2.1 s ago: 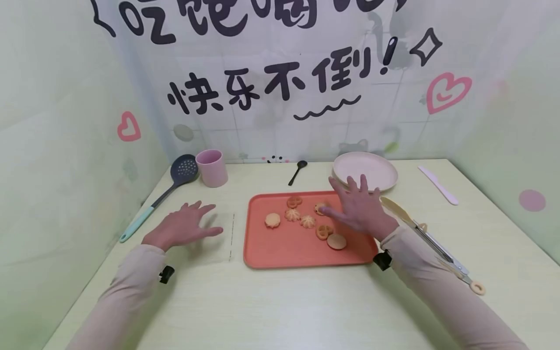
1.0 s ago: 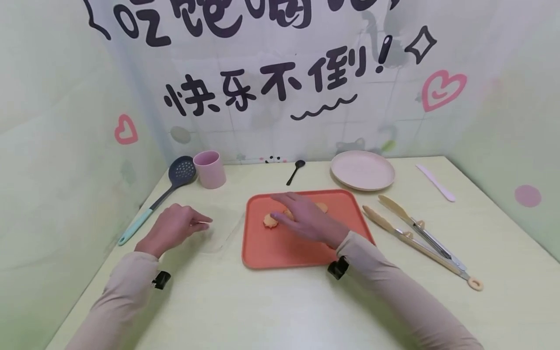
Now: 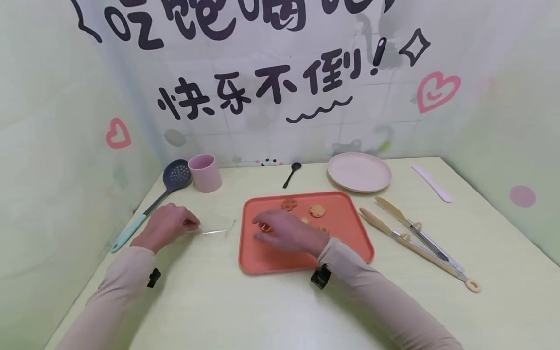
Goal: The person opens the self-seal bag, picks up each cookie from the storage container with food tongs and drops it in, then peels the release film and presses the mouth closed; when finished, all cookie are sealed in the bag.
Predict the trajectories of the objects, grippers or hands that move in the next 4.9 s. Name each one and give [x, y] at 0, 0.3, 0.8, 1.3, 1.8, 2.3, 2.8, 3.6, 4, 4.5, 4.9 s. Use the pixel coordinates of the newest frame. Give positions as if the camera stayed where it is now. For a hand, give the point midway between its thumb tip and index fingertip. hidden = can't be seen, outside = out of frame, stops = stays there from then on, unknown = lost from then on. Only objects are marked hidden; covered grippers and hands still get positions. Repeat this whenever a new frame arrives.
clear plastic self-seal bag: [208, 227] [217, 222] [226, 227] [233, 229] [227, 234] [231, 229] [239, 232] [234, 234] [223, 239] [219, 232] [214, 231]
left hand: [197, 227] [206, 231] [219, 233] [223, 231] [222, 223] [225, 236] [221, 236] [225, 235] [220, 236] [208, 233] [202, 233]
right hand: [254, 231] [250, 221] [240, 216] [247, 216] [251, 228] [243, 227] [247, 230] [252, 227] [268, 221] [376, 210] [412, 230]

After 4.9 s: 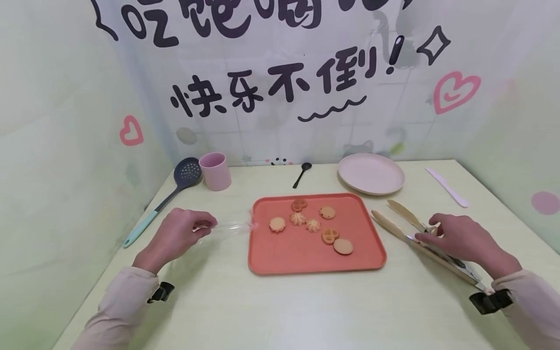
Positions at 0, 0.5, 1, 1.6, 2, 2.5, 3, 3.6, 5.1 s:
beige-tipped metal food tongs: [427, 243] [427, 241] [423, 220] [401, 238] [401, 239] [400, 239] [366, 229] [313, 226] [265, 223]
plain round cookie: [343, 246] [343, 246] [343, 246] [343, 246] [343, 246] [342, 245] [309, 235] [264, 232] [223, 227]
left hand: [213, 231] [204, 230] [202, 233] [207, 236] [207, 238] [209, 238] stops
right hand: [428, 234] [428, 236] [420, 223] [395, 242] [395, 242] [393, 241] [359, 233] [309, 231] [266, 225]

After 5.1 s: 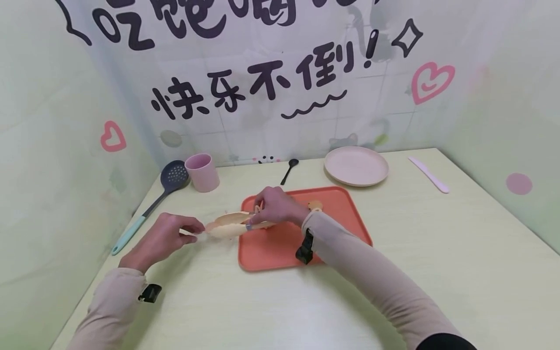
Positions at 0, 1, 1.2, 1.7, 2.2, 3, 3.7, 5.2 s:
clear plastic self-seal bag: [208, 234] [207, 235] [204, 235] [205, 241] [199, 241] [199, 240] [197, 243] [205, 243]
beige-tipped metal food tongs: [251, 221] [241, 224] [239, 224] [241, 229] [282, 215] [301, 209] [260, 224] [238, 232]
plain round cookie: [211, 227] [201, 233] [198, 234] [204, 241] [202, 243] [202, 242] [202, 243] [195, 251]
scalloped round cookie: [264, 220] [264, 220] [264, 220] [264, 220] [264, 220] [266, 218] [221, 234] [209, 241]
left hand: [199, 238] [202, 235] [200, 234] [202, 245] [195, 247] [194, 244] [189, 245] [198, 243]
right hand: [253, 223] [243, 230] [239, 229] [242, 233] [276, 218] [300, 212] [260, 229] [236, 237]

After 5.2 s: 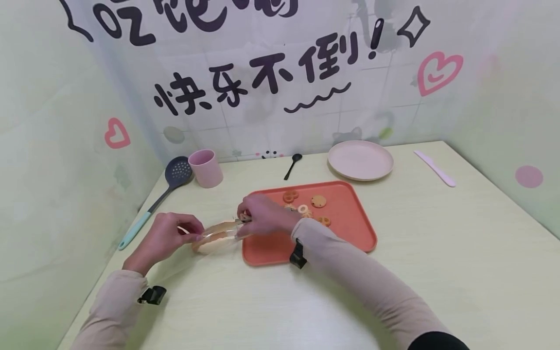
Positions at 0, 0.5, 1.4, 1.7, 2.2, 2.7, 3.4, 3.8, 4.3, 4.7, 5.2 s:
beige-tipped metal food tongs: [241, 227] [289, 211] [325, 201] [320, 201] [307, 204] [281, 216] [247, 228] [241, 228] [249, 227] [289, 214] [340, 206]
flower-shaped swirl cookie: hidden hidden [285, 208] [282, 210] [268, 214] [239, 228] [214, 236] [206, 238] [206, 242] stops
right hand: [239, 232] [283, 213] [322, 203] [318, 202] [304, 206] [276, 219] [244, 232] [239, 233] [248, 231] [283, 216] [338, 210]

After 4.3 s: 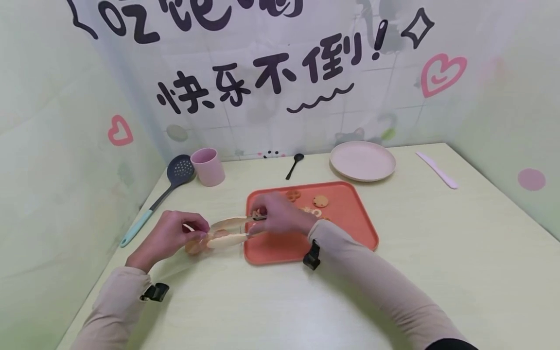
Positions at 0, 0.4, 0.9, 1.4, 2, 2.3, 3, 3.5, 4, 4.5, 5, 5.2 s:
beige-tipped metal food tongs: [251, 227] [292, 214] [343, 207] [342, 207] [319, 210] [294, 215] [263, 226] [260, 227] [254, 227] [249, 230] [288, 220] [314, 218]
flower-shaped swirl cookie: [306, 210] [306, 210] [306, 210] [302, 214] [277, 218] [253, 225] [222, 235] [220, 237] [212, 239] hidden hidden hidden
right hand: [250, 230] [286, 216] [340, 210] [342, 210] [315, 213] [293, 219] [261, 229] [260, 230] [251, 231] [247, 233] [284, 223] [311, 220]

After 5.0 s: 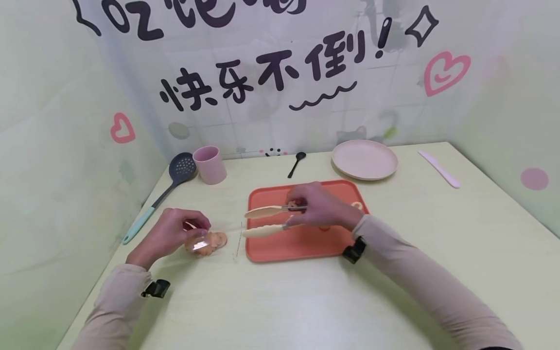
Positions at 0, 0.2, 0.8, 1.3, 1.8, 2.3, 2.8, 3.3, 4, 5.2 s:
beige-tipped metal food tongs: [291, 218] [316, 215] [373, 220] [368, 218] [334, 219] [292, 225] [268, 230] [263, 228] [256, 229] [257, 225]
pretzel-shaped cookie: [324, 222] [324, 222] [324, 222] [319, 220] [287, 226] [247, 234] [229, 235] [222, 233] [213, 232] [206, 235]
right hand: [286, 220] [313, 217] [369, 222] [364, 221] [330, 222] [286, 228] [266, 234] [263, 230] [254, 232] [255, 229]

